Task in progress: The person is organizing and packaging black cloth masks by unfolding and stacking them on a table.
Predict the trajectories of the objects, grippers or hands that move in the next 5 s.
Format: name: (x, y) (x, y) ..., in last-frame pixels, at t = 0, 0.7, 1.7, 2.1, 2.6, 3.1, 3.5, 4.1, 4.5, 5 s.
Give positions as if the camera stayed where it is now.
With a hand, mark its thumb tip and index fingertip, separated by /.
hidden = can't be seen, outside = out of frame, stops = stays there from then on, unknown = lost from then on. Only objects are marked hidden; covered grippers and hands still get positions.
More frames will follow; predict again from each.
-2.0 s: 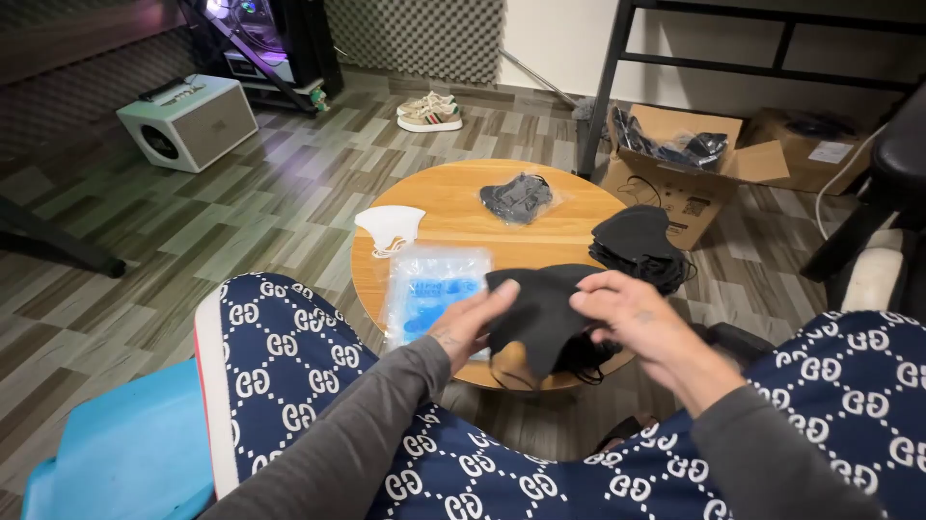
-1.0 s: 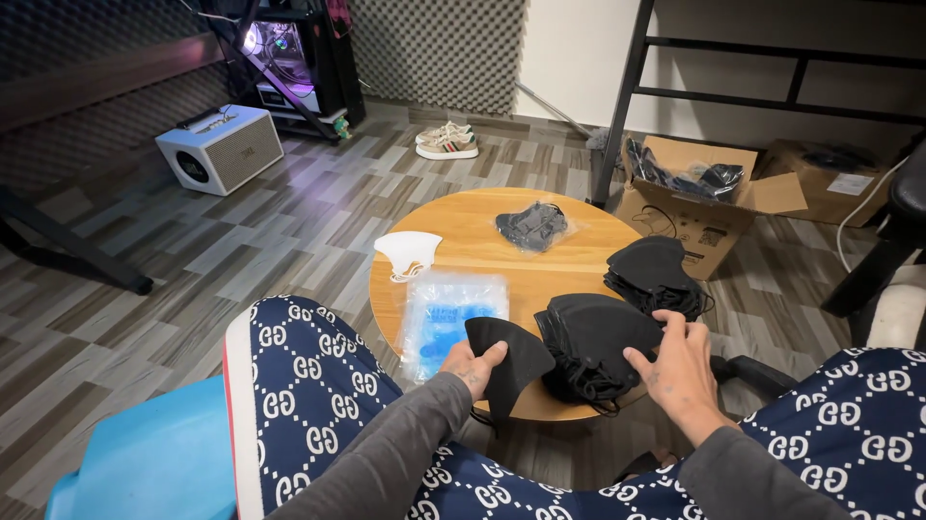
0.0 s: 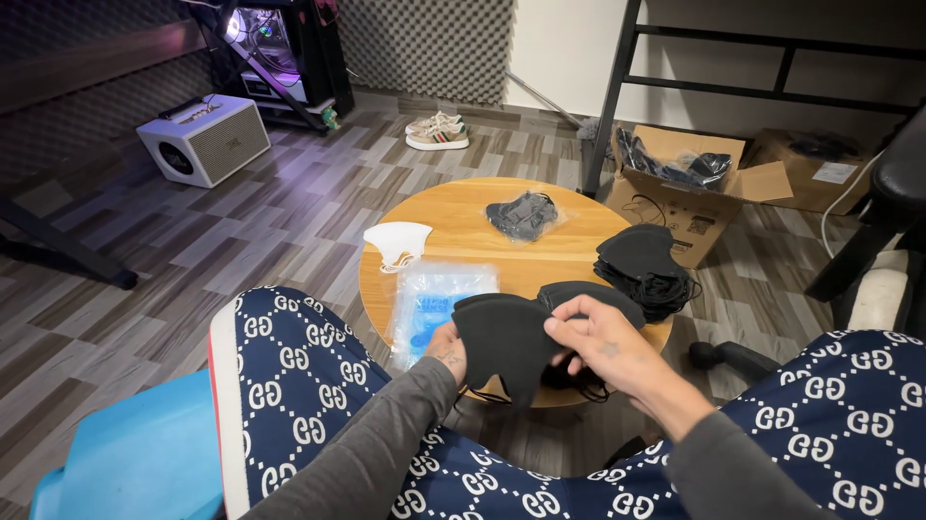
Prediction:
stack of black cloth masks: (499, 335) (516, 339) (509, 338) (500, 340) (502, 342) (500, 339) (505, 339) (518, 339) stops
black cloth mask: (590, 295) (590, 295) (590, 295) (590, 295) (593, 321) (590, 357) (520, 349) hidden hidden hidden
left hand: (490, 320)/(492, 328) (504, 292)/(498, 310) (506, 322)/(493, 333) (487, 326)/(476, 336) (492, 329)/(482, 338) (495, 325)/(490, 336) (499, 332)/(500, 338) (523, 295)/(496, 322) (480, 284)/(493, 277) (474, 288)/(492, 287)
right hand: (549, 326)/(551, 325) (540, 309)/(539, 311) (553, 308)/(551, 316) (612, 324)/(639, 303) (629, 320)/(637, 312) (602, 325)/(596, 327) (556, 326)/(559, 326) (545, 311)/(548, 304) (560, 308)/(543, 312) (553, 309)/(534, 320)

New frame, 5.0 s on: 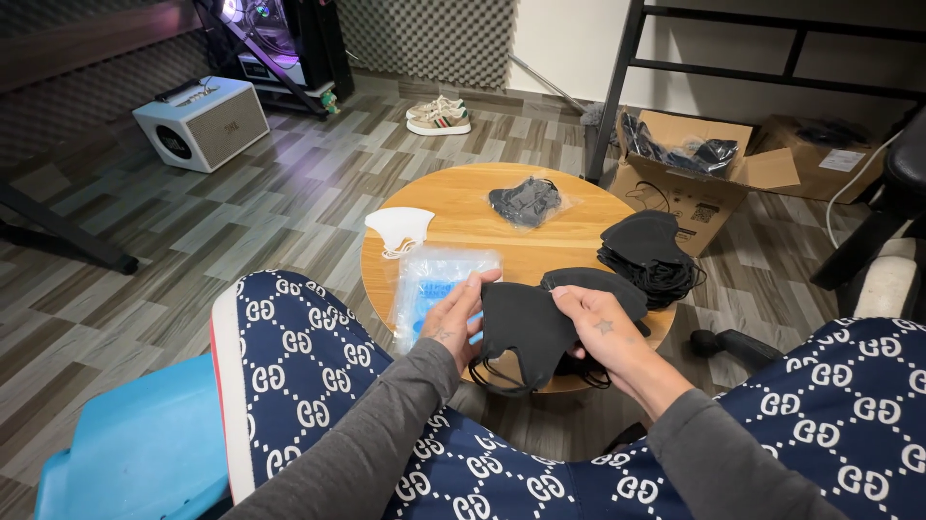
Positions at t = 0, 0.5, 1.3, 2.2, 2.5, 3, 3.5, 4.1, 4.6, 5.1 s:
stack of black cloth masks: (527, 325) (508, 325) (509, 328) (512, 322) (503, 319) (520, 329) (528, 329) (526, 325) (522, 327) (510, 327)
black cloth mask: (595, 282) (595, 282) (595, 282) (649, 331) (556, 354) hidden hidden hidden hidden hidden
left hand: (477, 274)/(495, 273) (500, 310)/(491, 320) (505, 314)/(497, 322) (510, 306)/(506, 316) (511, 309)/(510, 322) (510, 298)/(515, 322) (502, 267)/(491, 276) (480, 273)/(500, 273) (515, 310)/(508, 325) (495, 316)/(486, 326)
right hand: (557, 295)/(537, 307) (578, 282)/(574, 290) (620, 309)/(641, 286) (671, 309)/(671, 305) (572, 328)/(559, 324) (552, 306)/(558, 302) (560, 302)/(546, 308) (556, 303)/(536, 313) (546, 287)/(536, 292) (608, 316)/(629, 284)

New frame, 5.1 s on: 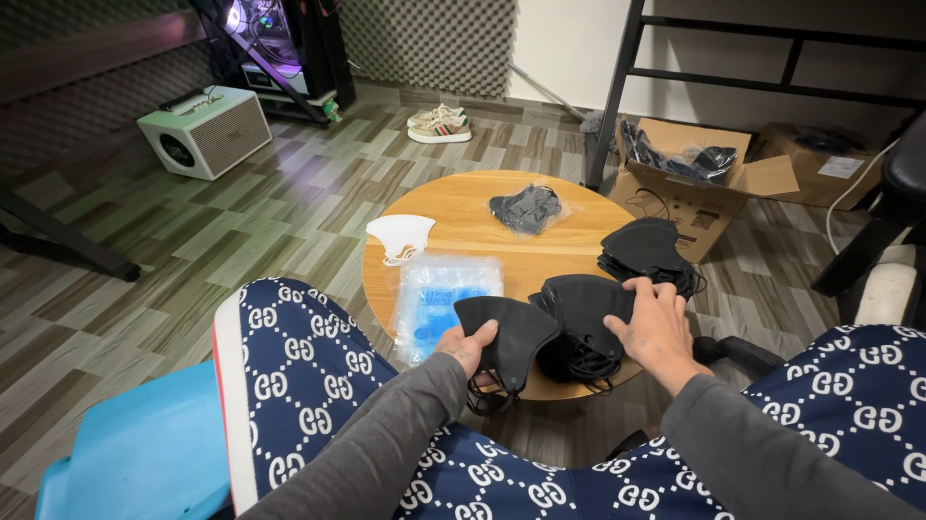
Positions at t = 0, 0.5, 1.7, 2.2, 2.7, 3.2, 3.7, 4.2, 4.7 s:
stack of black cloth masks: (511, 332) (512, 333) (516, 334) (524, 332) (531, 328) (527, 333) (505, 334) stops
black cloth mask: (587, 306) (596, 307) (525, 338) hidden hidden hidden hidden hidden hidden
left hand: (495, 321)/(486, 331) (495, 320)/(486, 331) (513, 314)/(518, 329) (521, 289)/(501, 312) (481, 280)/(489, 274) (517, 280)/(514, 302) (486, 317)/(478, 330) (488, 320)/(482, 332) (504, 320)/(494, 332)
right hand: (608, 321)/(629, 290) (633, 302)/(639, 291) (550, 314)/(555, 309) (548, 311)/(553, 297) (564, 308)/(545, 314) (548, 307)/(535, 313) (584, 299)/(583, 291) (605, 330)/(626, 297) (616, 319)/(640, 300)

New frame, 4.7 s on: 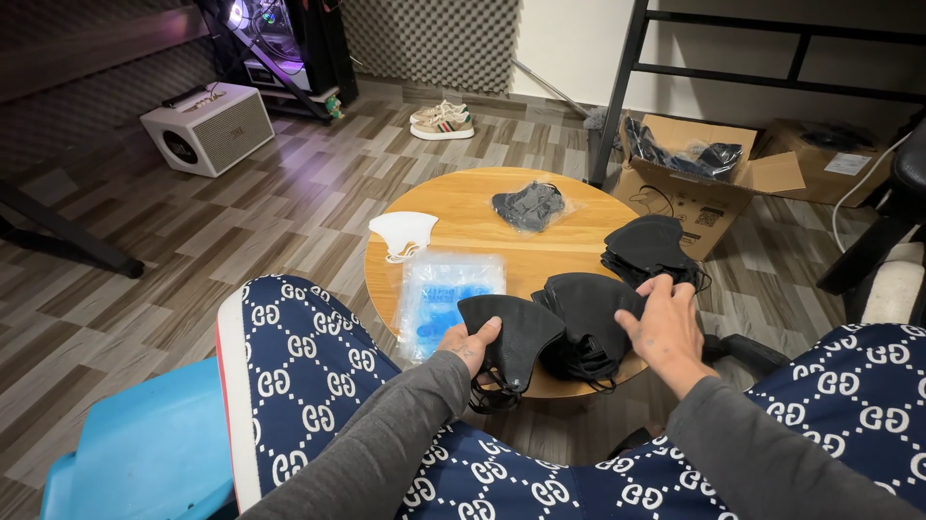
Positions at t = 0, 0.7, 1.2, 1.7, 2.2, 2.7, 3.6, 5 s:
stack of black cloth masks: (514, 334) (512, 330) (506, 327) (524, 330) (529, 327) (536, 319) (519, 324) (507, 322)
black cloth mask: (592, 305) (615, 293) (527, 330) (527, 327) hidden hidden hidden hidden
black cloth mask: hidden hidden hidden hidden hidden (573, 281) (573, 281) (597, 303)
left hand: (507, 316)/(497, 328) (503, 313)/(497, 326) (508, 310)/(506, 317) (510, 315)/(513, 321) (532, 286)/(517, 301) (489, 268)/(501, 258) (506, 308)/(497, 321) (496, 309)/(493, 317)
right hand: (620, 315)/(644, 296) (663, 282)/(661, 277) (564, 318)/(558, 310) (562, 308)/(565, 304) (563, 302)/(566, 286) (566, 295)/(549, 310) (561, 289)/(563, 290) (642, 290)/(644, 284)

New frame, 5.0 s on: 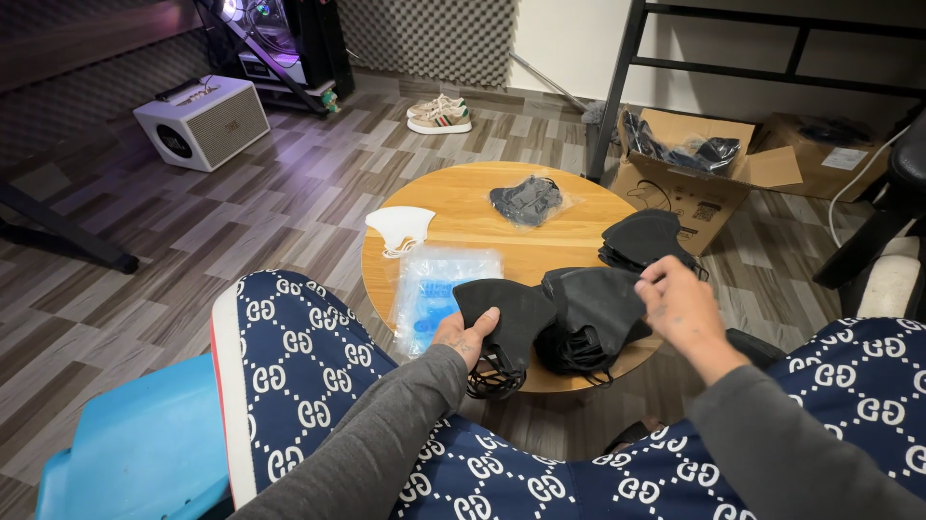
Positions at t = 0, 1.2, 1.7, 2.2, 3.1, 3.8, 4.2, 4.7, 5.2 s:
stack of black cloth masks: (506, 319) (519, 325) (528, 323) (531, 323) (507, 322) (510, 326) (508, 324) (499, 319) (520, 326)
black cloth mask: (598, 300) (524, 323) hidden hidden hidden hidden hidden hidden hidden
black cloth mask: hidden hidden (588, 288) (588, 288) (588, 288) (588, 288) (596, 295) (540, 324) (526, 323)
left hand: (495, 307)/(492, 314) (513, 305)/(518, 316) (521, 283)/(500, 304) (482, 270)/(503, 265) (493, 309)/(486, 320) (506, 313)/(501, 322) (508, 313)/(505, 323) (500, 313)/(505, 315) (510, 299)/(514, 308)
right hand: (641, 287)/(644, 281) (560, 305)/(566, 306) (559, 296)/(554, 301) (562, 301)/(542, 314) (605, 289)/(606, 279) (613, 310)/(634, 279) (634, 276)/(631, 269) (570, 302)/(559, 297) (553, 308)/(562, 303)

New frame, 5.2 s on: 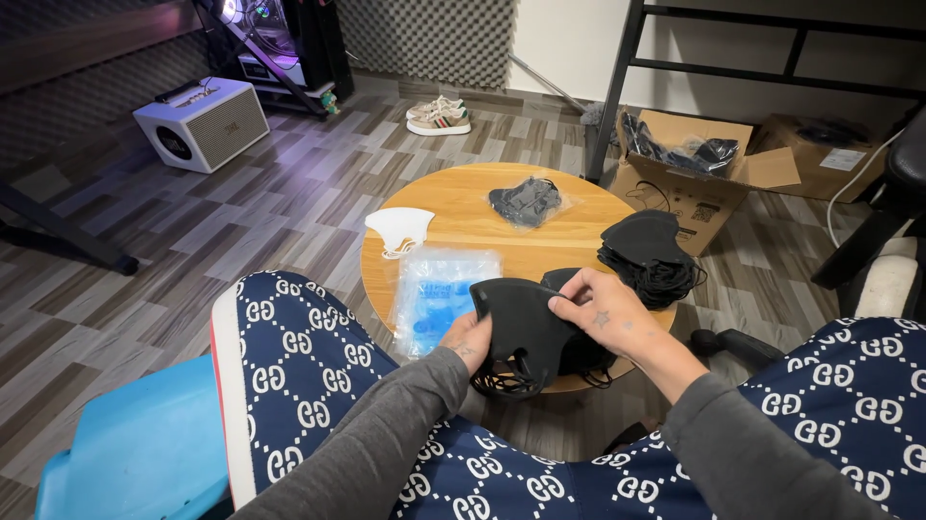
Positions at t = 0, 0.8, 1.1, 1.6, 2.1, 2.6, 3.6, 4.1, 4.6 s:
stack of black cloth masks: (521, 326) (531, 324) (526, 326) (518, 326) (516, 327) (516, 328) (497, 311) (523, 326) (530, 332)
black cloth mask: hidden (582, 287) (582, 287) (582, 287) (582, 287) (582, 287) (541, 343) (530, 330) hidden
left hand: (511, 299)/(514, 308) (484, 271)/(499, 265) (481, 265)/(509, 272) (502, 314)/(494, 327) (501, 315)/(496, 324) (500, 315)/(497, 324) (501, 314)/(503, 320) (515, 303)/(517, 316) (527, 282)/(509, 299)
right hand: (554, 308)/(563, 303) (554, 299)/(533, 309) (550, 300)/(530, 312) (571, 283)/(570, 285) (602, 315)/(623, 276) (620, 301)/(636, 284) (569, 314)/(563, 310) (553, 309)/(561, 305) (561, 299)/(547, 306)

